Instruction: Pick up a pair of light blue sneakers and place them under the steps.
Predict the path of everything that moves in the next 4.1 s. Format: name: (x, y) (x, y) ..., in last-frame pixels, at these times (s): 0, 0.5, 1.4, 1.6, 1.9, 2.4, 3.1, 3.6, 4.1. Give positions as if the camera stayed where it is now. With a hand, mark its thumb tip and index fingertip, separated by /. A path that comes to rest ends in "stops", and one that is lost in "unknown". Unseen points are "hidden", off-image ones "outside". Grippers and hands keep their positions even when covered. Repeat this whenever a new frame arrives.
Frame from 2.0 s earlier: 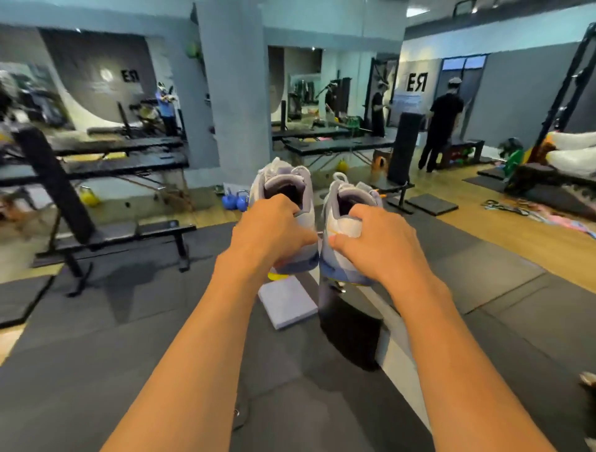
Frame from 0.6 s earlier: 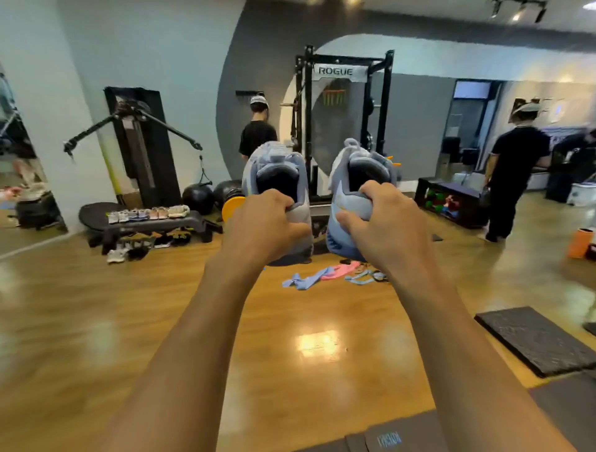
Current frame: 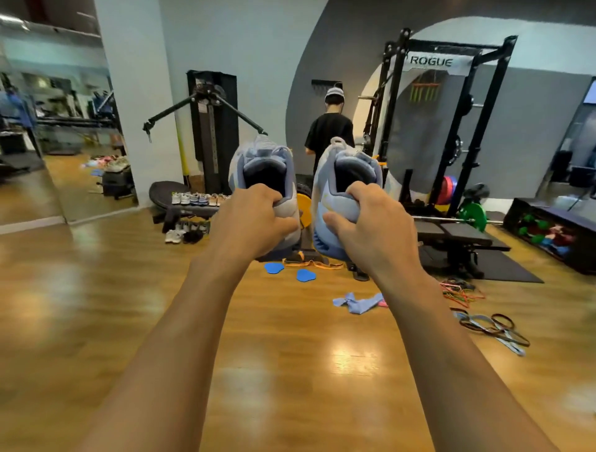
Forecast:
light blue sneaker: (265, 186) (240, 159) (195, 133) (195, 133) (191, 133) (186, 135) (191, 150) (193, 168) (198, 204)
light blue sneaker: (345, 191) (278, 160) (220, 134) (214, 133) (206, 132) (197, 133) (200, 149) (201, 167) (204, 204)
left hand: (291, 219)/(278, 223) (251, 178)/(245, 180) (202, 142)/(198, 143) (201, 143)/(197, 143) (195, 140)/(192, 141) (190, 141)/(187, 141) (193, 156)/(190, 154) (194, 174)/(193, 173) (199, 210)/(197, 208)
right hand: (324, 207)/(340, 197) (268, 168)/(276, 164) (214, 139)/(218, 136) (209, 137)/(213, 135) (201, 135)/(204, 133) (194, 137)/(197, 136) (197, 152)/(199, 152) (197, 171)/(200, 171) (201, 207)/(203, 207)

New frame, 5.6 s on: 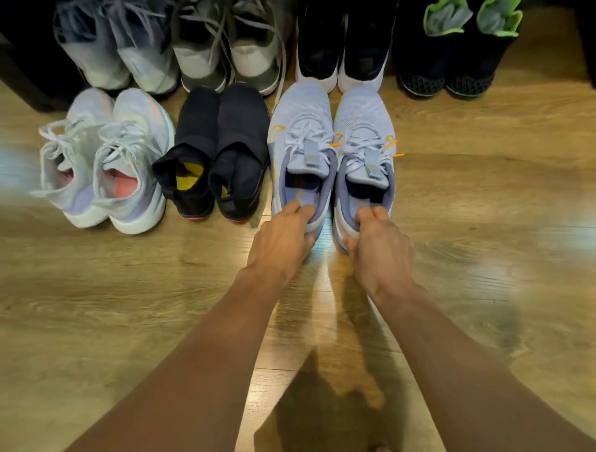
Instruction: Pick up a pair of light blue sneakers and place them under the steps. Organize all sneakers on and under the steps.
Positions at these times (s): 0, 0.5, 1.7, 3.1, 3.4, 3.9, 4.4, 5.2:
right hand: (348, 234)/(358, 222) (352, 227)/(353, 215) (361, 231)/(359, 216) unknown

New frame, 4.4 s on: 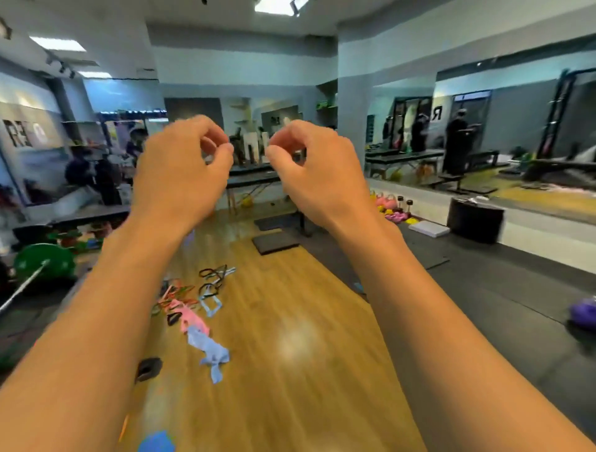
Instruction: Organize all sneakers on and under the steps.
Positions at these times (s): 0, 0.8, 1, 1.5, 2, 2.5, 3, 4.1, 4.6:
left hand: (228, 139)/(230, 140) (420, 140)/(421, 142) (438, 145)/(439, 146) (465, 139)/(466, 140) (470, 133)/(471, 134) (453, 140)/(454, 140) (445, 143)/(445, 143) (502, 160)/(503, 161) (514, 170)/(518, 171)
right hand: (270, 142)/(267, 145) (439, 142)/(437, 144) (453, 149)/(451, 150) (478, 142)/(476, 143) (482, 138)/(480, 139) (456, 145)/(455, 145) (450, 147)/(449, 147) (497, 166)/(500, 167) (504, 175)/(509, 177)

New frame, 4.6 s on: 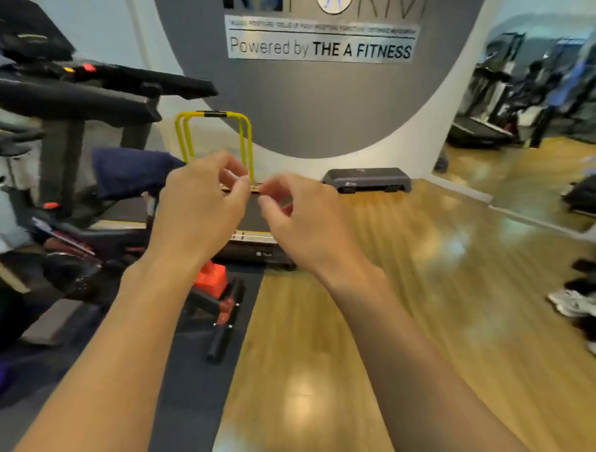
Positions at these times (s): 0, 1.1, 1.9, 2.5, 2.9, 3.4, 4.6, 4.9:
left hand: (248, 173)/(249, 173) outside outside outside outside outside outside outside
right hand: (259, 195)/(257, 194) outside outside outside outside outside outside outside

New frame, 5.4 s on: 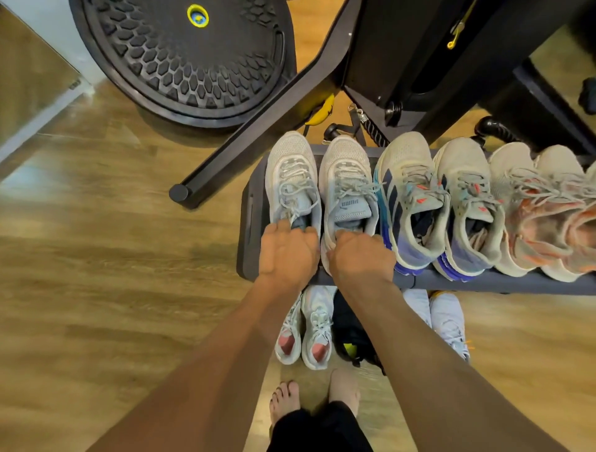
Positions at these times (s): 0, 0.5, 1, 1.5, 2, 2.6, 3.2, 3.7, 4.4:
white Puma sneaker: (293, 189) (294, 191) (293, 204) stops
white Puma sneaker: (348, 194) (348, 196) (346, 207) stops
striped sneaker with purple heel: (468, 209) (468, 209) (468, 209) (466, 198) (460, 197) (461, 198) (464, 199) (469, 212) (469, 212)
beige and peach sneaker: (521, 210) (521, 210) (521, 210) (521, 210) (521, 210) (521, 210) (521, 210) (521, 210) (532, 197)
beige and peach sneaker: (568, 212) (568, 212) (568, 212) (568, 212) (568, 212) (568, 212) (568, 212) (568, 212) (574, 200)
left hand: (313, 243)/(306, 235) (302, 241)/(302, 233) (365, 223)/(353, 215) (453, 246)/(431, 235) (429, 250)/(414, 234) (428, 252)/(418, 237) (432, 249)/(423, 239) (523, 220)/(499, 208) (580, 257)/(552, 236)
right hand: (336, 246)/(342, 238) (334, 240)/(338, 233) (380, 214)/(381, 213) (468, 246)/(471, 238) (474, 246)/(467, 227) (458, 249)/(457, 232) (457, 248)/(455, 232) (534, 220)/(528, 212) (591, 254)/(579, 237)

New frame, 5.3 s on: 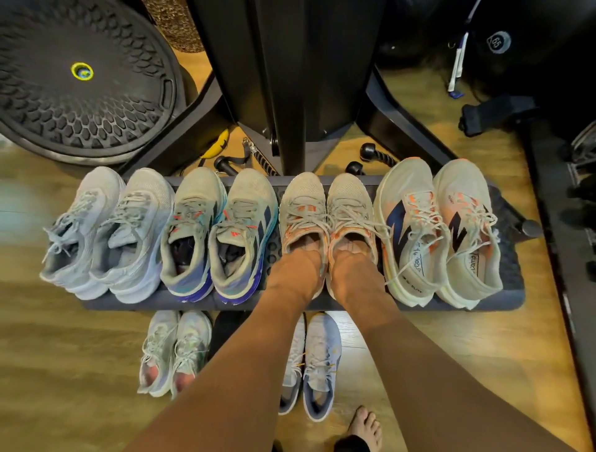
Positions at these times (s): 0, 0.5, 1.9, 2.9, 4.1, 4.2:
beige and peach sneaker: (304, 224) (304, 222) (304, 237) stops
beige and peach sneaker: (352, 224) (352, 225) (352, 238) stops
cream New Balance sneaker: (411, 231) (411, 231) (425, 216) (429, 218) (290, 324) hidden
cream New Balance sneaker: (467, 233) (467, 233) (470, 216) (464, 215) hidden hidden
left hand: (320, 268)/(310, 260) (316, 268)/(311, 252) (452, 275)/(432, 265) (445, 276)/(429, 265) (119, 400)/(121, 387) (109, 401)/(111, 388)
right hand: (334, 266)/(341, 257) (338, 269)/(337, 254) (461, 260)/(473, 247) (467, 263)/(467, 245) (137, 392)/(144, 388) (121, 397)/(127, 394)

